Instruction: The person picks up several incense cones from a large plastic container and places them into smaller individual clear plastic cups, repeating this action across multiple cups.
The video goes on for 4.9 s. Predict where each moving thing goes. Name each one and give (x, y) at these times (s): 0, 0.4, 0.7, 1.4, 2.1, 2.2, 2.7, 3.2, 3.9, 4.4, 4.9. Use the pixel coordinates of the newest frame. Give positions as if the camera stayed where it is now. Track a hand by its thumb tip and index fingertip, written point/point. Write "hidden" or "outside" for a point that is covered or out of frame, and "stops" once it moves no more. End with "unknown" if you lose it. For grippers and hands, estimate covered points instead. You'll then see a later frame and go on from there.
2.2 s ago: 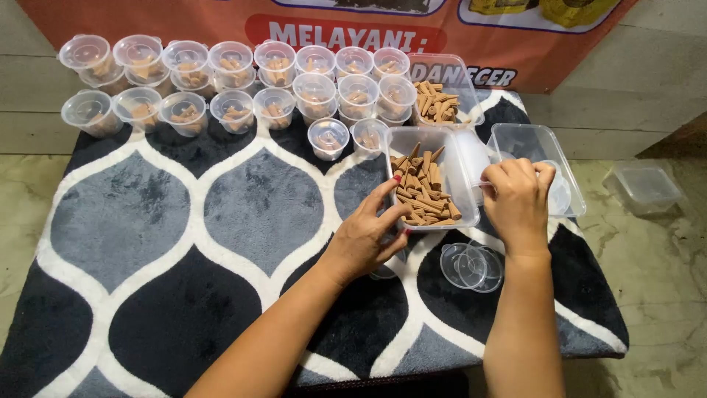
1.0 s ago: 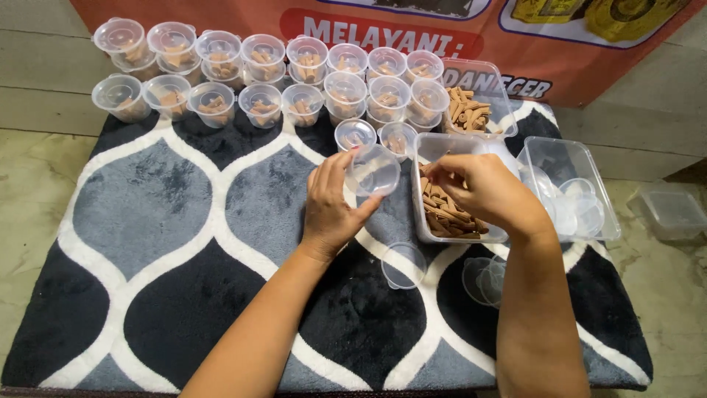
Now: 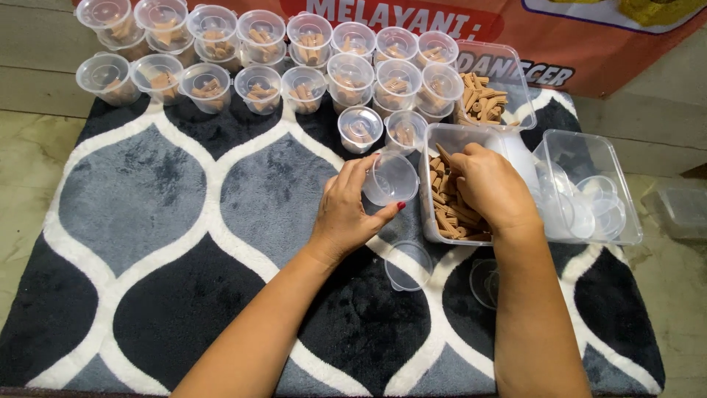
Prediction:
small clear plastic cup: (390, 180) (395, 187) (395, 191) (392, 185) (393, 187) (393, 186) (393, 187) (393, 187) (393, 187) (394, 187) (399, 192)
brown incense cone: hidden (430, 166) (395, 197) (389, 194) (391, 196) (390, 196) (390, 195) (391, 197) (390, 196) (390, 195) (397, 201)
left hand: (400, 209)/(378, 156) (405, 216)/(388, 167) (404, 221)/(391, 173) (401, 213)/(381, 169) (400, 215)/(385, 169) (400, 215)/(384, 170) (401, 215)/(384, 171) (402, 214)/(383, 170) (401, 214)/(384, 170) (403, 214)/(385, 170) (405, 221)/(392, 173)
right hand: (464, 182)/(456, 177) (441, 179)/(442, 179) (408, 204)/(406, 205) (481, 191)/(473, 191) (466, 190)/(450, 182) (464, 187)/(452, 181) (453, 192)/(454, 188) (461, 189)/(454, 184) (445, 195)/(435, 187) (446, 197)/(437, 188) (445, 162)/(440, 159)

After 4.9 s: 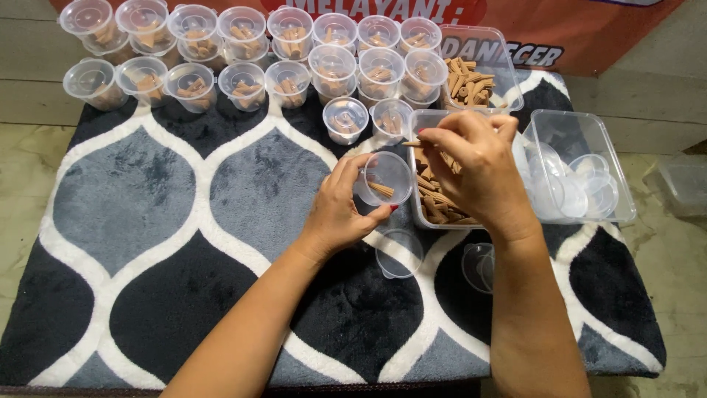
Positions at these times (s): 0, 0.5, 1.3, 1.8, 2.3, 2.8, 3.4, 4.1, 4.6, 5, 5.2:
brown incense cone: (414, 144) (376, 179) (377, 179) (379, 180) (376, 185) stops
brown incense cone: hidden hidden hidden (417, 155) (376, 179) stops
right hand: (426, 147)/(420, 144) (383, 181)/(389, 178) (466, 208)/(467, 213) (428, 168)/(429, 162) (387, 195)/(389, 196) (437, 174)/(435, 174) (459, 203)/(459, 207) (391, 176)/(393, 181) (398, 178)/(398, 178) (442, 190)/(445, 196) (437, 204)/(440, 207)

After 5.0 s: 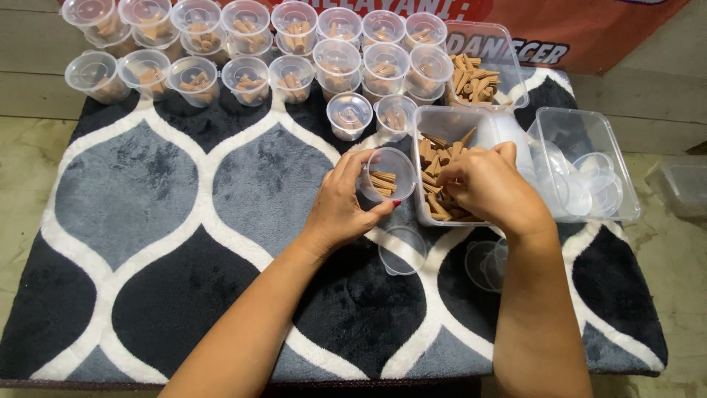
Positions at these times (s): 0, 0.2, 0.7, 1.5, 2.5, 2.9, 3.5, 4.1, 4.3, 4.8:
small clear plastic cup: (387, 176) (387, 176) (387, 177) (362, 157) (342, 142) (355, 159) (354, 157) (355, 160) (350, 161) (343, 164)
round clear plastic lid: (402, 250) (402, 250) (402, 250) (398, 253) (359, 184) (373, 155) (365, 155) (358, 157) (352, 158) (345, 162)
brown incense cone: (382, 190) (382, 192) (382, 191) (359, 171) hidden hidden hidden hidden hidden hidden
brown incense cone: (383, 184) (383, 185) (383, 184) (359, 165) hidden hidden hidden hidden hidden hidden
brown incense cone: (383, 178) (383, 179) (383, 179) (358, 161) hidden hidden hidden hidden hidden hidden
brown incense cone: (383, 175) (383, 175) (383, 174) (358, 156) hidden hidden hidden hidden hidden hidden
left hand: (392, 205)/(378, 158) (392, 206)/(378, 158) (393, 205)/(378, 158) (378, 180)/(350, 142) (367, 164)/(327, 122) (376, 184)/(345, 132) (373, 177)/(340, 132) (343, 158)/(343, 136) (329, 152)/(334, 138) (346, 155)/(337, 139)
right hand: (446, 188)/(449, 194) (440, 201)/(443, 205) (433, 191)/(445, 183) (410, 249)/(403, 246) (377, 174)/(374, 168) (404, 157)/(400, 132) (388, 158)/(387, 139) (382, 165)/(379, 152) (378, 168)/(406, 139) (369, 168)/(381, 150)

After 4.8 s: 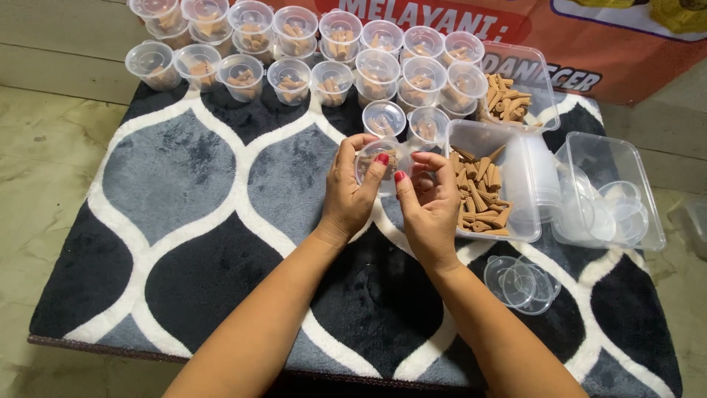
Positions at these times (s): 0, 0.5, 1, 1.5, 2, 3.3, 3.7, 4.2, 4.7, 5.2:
small clear plastic cup: (379, 167) (385, 171) (384, 176) (384, 176) (386, 171) (377, 173) (377, 182) (379, 180) (387, 167) (388, 165)
round clear plastic lid: (380, 165) (386, 169) (384, 174) (385, 174) (387, 168) (377, 171) (377, 180) (379, 178) (388, 163) (389, 162)
left hand: (384, 158)/(375, 142) (382, 156)/(381, 150) (385, 160)/(383, 151) (385, 161)/(382, 153) (385, 160)/(373, 137) (367, 170)/(370, 150) (372, 167)/(378, 160) (371, 168)/(377, 156) (370, 163)/(366, 152) (371, 167)/(367, 150)
right hand: (402, 173)/(416, 157) (394, 169)/(398, 155) (391, 172)/(398, 160) (392, 172)/(399, 162) (393, 168)/(400, 161) (381, 176)/(392, 166) (371, 187)/(384, 167) (377, 186)/(392, 165) (393, 171)/(407, 158) (394, 167)/(406, 160)

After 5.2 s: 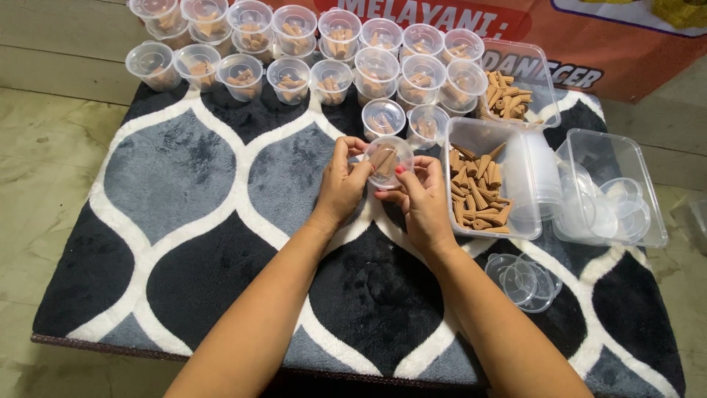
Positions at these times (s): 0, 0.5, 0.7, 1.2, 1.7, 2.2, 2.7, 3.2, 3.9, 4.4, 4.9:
small clear plastic cup: (388, 164) (386, 174) (388, 164) (387, 168) (383, 167) (383, 181) (388, 172) (380, 172) (381, 174) (384, 177) (385, 168)
round clear plastic lid: (389, 160) (386, 172) (390, 161) (387, 165) (383, 165) (383, 179) (388, 169) (380, 170) (382, 171) (384, 175) (385, 166)
left hand: (371, 166)/(366, 149) (374, 162)/(377, 150) (373, 168)/(367, 148) (372, 169)/(368, 146) (372, 166)/(366, 146) (378, 166)/(382, 157) (373, 164)/(373, 151) (372, 165)/(370, 150) (371, 165)/(375, 148) (374, 168)/(377, 155) (373, 167)/(373, 148)
right hand: (394, 165)/(405, 159) (386, 172)/(398, 159) (397, 164)/(406, 158) (393, 166)/(403, 158) (391, 168)/(404, 161) (369, 187)/(386, 160) (389, 171)/(404, 162) (385, 175)/(400, 163) (386, 171)/(395, 161) (385, 174)/(395, 159) (393, 174)/(403, 154)

